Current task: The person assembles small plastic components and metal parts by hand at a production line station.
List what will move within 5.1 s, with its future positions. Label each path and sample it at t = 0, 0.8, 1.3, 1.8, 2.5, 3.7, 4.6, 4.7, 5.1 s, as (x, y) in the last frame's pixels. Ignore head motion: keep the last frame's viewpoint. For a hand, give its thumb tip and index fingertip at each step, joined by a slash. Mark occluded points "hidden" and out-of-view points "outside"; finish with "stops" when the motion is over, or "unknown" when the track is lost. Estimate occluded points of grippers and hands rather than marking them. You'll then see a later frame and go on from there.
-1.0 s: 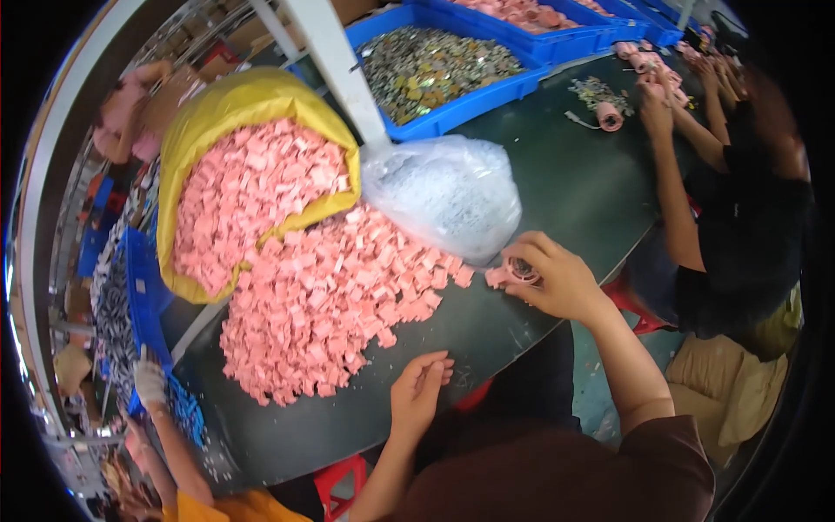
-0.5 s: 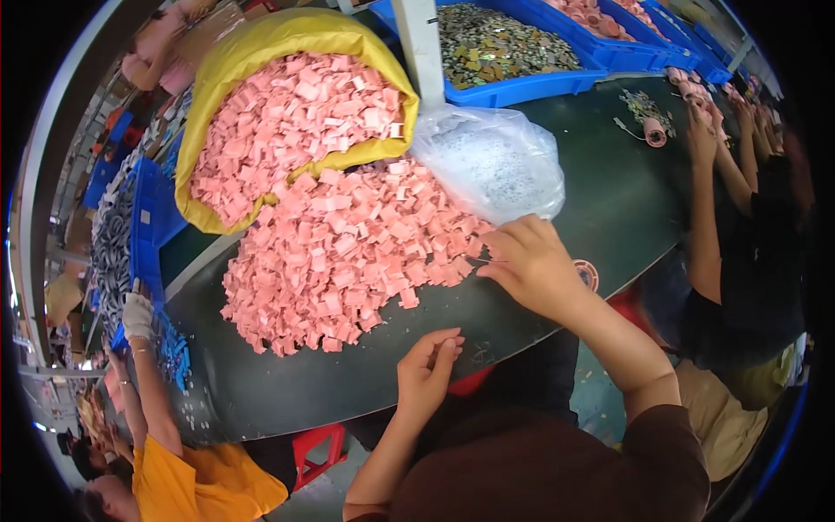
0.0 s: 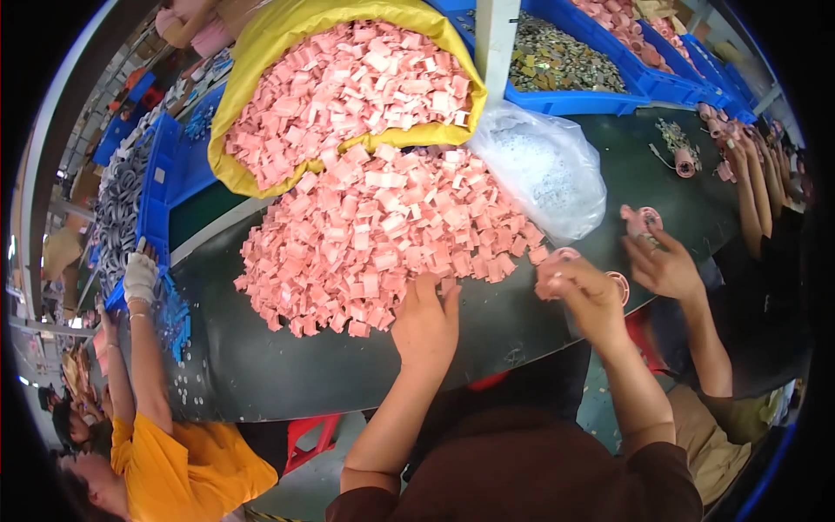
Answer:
pink round housing with wire: (558, 271) (507, 295) (459, 325) (463, 308) (477, 345) (421, 363) (467, 359) (458, 351) (457, 338)
small pink plastic cover: hidden hidden hidden hidden hidden (456, 302) (475, 311) (493, 293) (468, 325)
left hand: (451, 292)/(435, 283) (426, 318)/(436, 298) (472, 356)/(433, 329) (476, 336)/(456, 287) (474, 327)/(475, 299) (405, 338)/(419, 336) (459, 337)/(466, 325) (453, 332)/(456, 320) (453, 328)/(455, 309)
right hand: (550, 281)/(540, 269) (472, 334)/(468, 330) (485, 309)/(478, 310) (485, 299)/(473, 296) (480, 312)/(474, 305) (483, 315)/(483, 296) (481, 318)/(474, 291) (490, 314)/(487, 283) (473, 338)/(466, 317)

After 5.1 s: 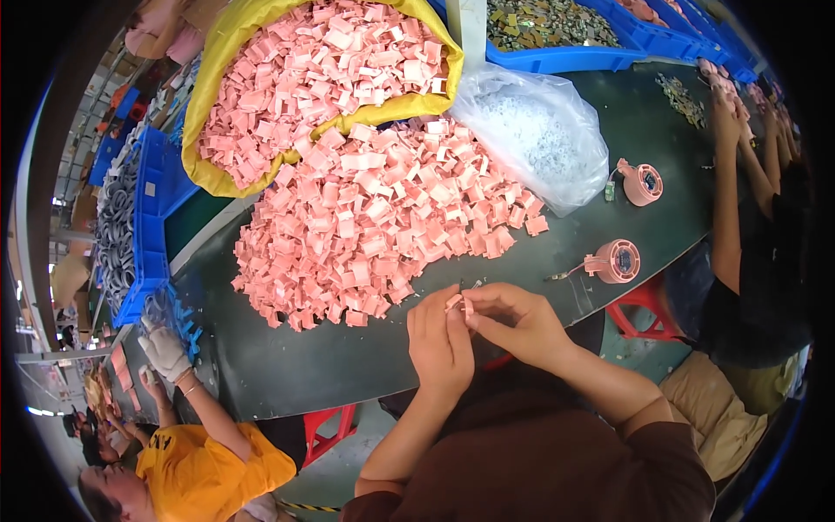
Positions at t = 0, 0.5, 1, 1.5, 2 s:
pink round housing with wire: (458, 321) (458, 324) (455, 329) (470, 328) (485, 324)
small pink plastic cover: (467, 308) (459, 307) (460, 313) (475, 315) (493, 311)
left hand: (452, 311)/(453, 291) (454, 319)/(457, 295) (465, 317)/(460, 303) (479, 319)/(477, 309) (494, 320)/(490, 305)
right hand: (473, 321)/(466, 299) (466, 323)/(466, 303) (489, 317)/(484, 294) (560, 165)/(563, 163) (515, 311)/(508, 307)

